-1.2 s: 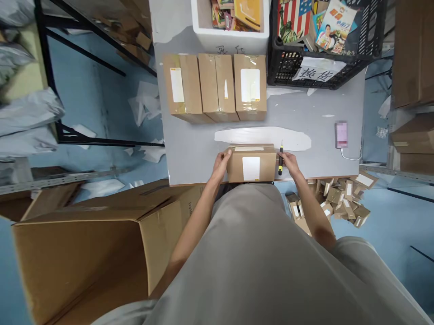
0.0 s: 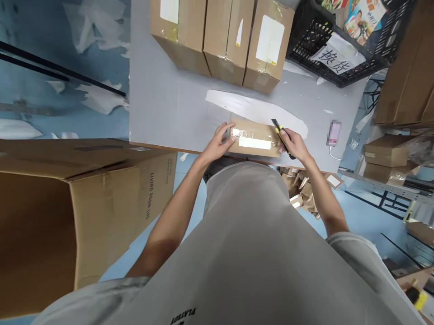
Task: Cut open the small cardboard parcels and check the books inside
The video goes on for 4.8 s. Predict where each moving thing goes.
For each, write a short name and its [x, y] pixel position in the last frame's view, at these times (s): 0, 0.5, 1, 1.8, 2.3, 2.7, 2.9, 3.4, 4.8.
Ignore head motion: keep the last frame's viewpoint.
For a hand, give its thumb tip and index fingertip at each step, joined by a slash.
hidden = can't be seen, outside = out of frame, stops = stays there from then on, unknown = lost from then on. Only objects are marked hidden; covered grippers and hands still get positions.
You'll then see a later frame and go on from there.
small taped cardboard parcel: [255, 139] [255, 137] [253, 134] [244, 132] [254, 140] [256, 140] [254, 139] [252, 139] [278, 132]
yellow and black utility knife: [283, 138] [247, 139] [245, 137] [259, 146] [284, 144] [290, 141] [292, 143] [289, 145] [302, 126]
right hand: [279, 130]/[277, 138] [248, 142]/[239, 131] [244, 139]/[237, 131] [258, 145]/[242, 135] [289, 146]/[281, 141] [291, 144]/[284, 141] [295, 146]/[286, 143] [293, 147]/[286, 142] [294, 127]/[296, 132]

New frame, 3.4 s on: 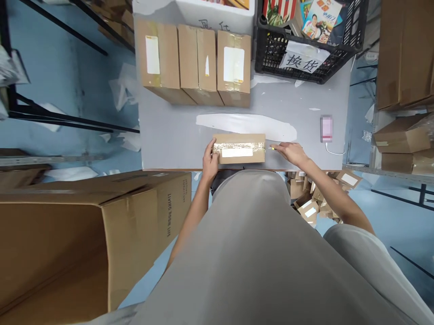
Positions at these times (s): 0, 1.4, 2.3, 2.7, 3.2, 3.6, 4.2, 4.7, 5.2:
small taped cardboard parcel: [239, 149] [253, 137] [251, 136] [252, 135] [252, 135] [254, 136] [252, 139] [251, 138] [249, 142]
yellow and black utility knife: [277, 148] [279, 128] [246, 151] [243, 150] [244, 151] [244, 156] [242, 160] [282, 141] [283, 148]
right hand: [277, 150]/[272, 146] [267, 130]/[275, 135] [244, 154]/[244, 155] [243, 154]/[243, 157] [244, 155]/[244, 158] [246, 159]/[245, 161] [249, 167]/[246, 170] [275, 139]/[277, 145] [278, 150]/[277, 154]

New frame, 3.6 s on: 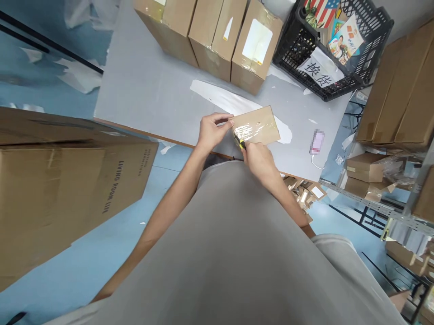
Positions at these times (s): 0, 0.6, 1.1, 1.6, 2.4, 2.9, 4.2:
small taped cardboard parcel: [256, 127] [253, 129] [253, 129] [250, 132] [247, 130] [248, 132] [221, 132]
yellow and black utility knife: [241, 144] [237, 148] [281, 142] [280, 149] [274, 144] [273, 145] [258, 142]
left hand: [234, 122]/[233, 119] [232, 120]/[231, 119] [233, 116]/[230, 115] [266, 139]/[270, 135] [266, 140]/[271, 134] [269, 141]/[273, 135] [195, 131]/[199, 118]
right hand: [243, 148]/[240, 149] [243, 157]/[237, 160] [276, 137]/[275, 144] [276, 149]/[272, 152] [273, 148]/[271, 139] [271, 148]/[271, 144] [250, 136]/[251, 141]

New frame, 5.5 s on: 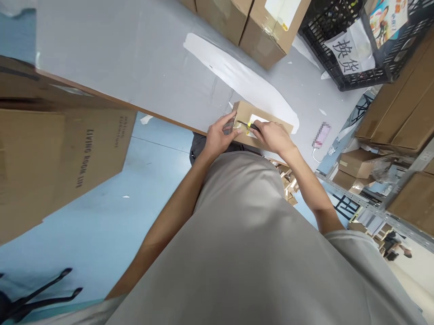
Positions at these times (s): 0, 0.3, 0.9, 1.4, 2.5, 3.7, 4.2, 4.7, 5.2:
small taped cardboard parcel: [261, 126] [262, 125] [261, 124] [261, 129] [241, 124] [235, 121] [239, 119] [268, 132] [275, 133]
yellow and black utility knife: [251, 127] [250, 125] [249, 125] [267, 133] [267, 140] [271, 140] [275, 140] [293, 135] [265, 147]
left hand: [243, 131]/[238, 112] [243, 130]/[237, 111] [243, 130]/[237, 108] [243, 130]/[240, 112] [240, 108]/[231, 91] [221, 94]/[213, 81] [205, 87]/[198, 77] [247, 116]/[247, 111] [258, 122]/[251, 117]
right hand: [251, 130]/[255, 129] [250, 128]/[255, 127] [250, 127]/[253, 126] [276, 136]/[273, 137] [276, 145]/[268, 143] [261, 133]/[266, 135] [265, 132]/[270, 134] [288, 136]/[292, 127] [265, 152]/[262, 143]

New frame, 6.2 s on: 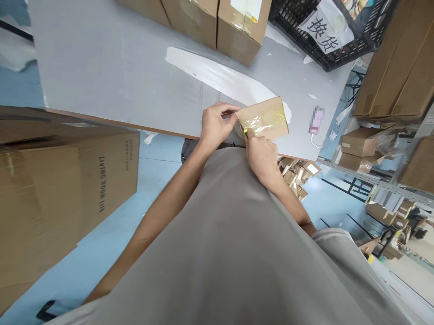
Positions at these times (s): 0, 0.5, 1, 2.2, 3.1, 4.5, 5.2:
small taped cardboard parcel: [263, 119] [265, 126] [264, 125] [266, 128] [251, 124] stops
yellow and black utility knife: [245, 133] [252, 147] [252, 149] [249, 143] [281, 140] [277, 135] [277, 139]
left hand: [244, 114]/[242, 112] [244, 116]/[243, 116] [241, 119]/[239, 117] [246, 118]/[244, 118] [226, 99]/[226, 99] [275, 131]/[273, 129] [272, 131]/[271, 128]
right hand: [249, 141]/[248, 136] [259, 154]/[255, 152] [257, 161]/[255, 153] [256, 151]/[252, 154] [276, 131]/[275, 142] [278, 139]/[275, 130] [282, 144]/[277, 142]

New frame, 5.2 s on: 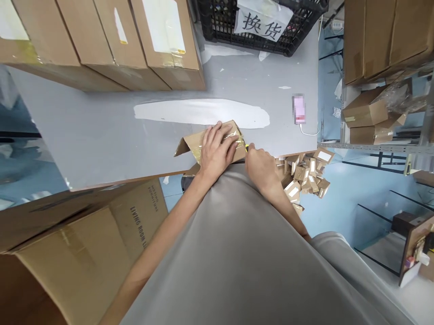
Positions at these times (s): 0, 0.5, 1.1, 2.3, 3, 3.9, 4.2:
right hand: [252, 152]/[250, 150] [252, 161]/[253, 147] [249, 158]/[250, 145] stops

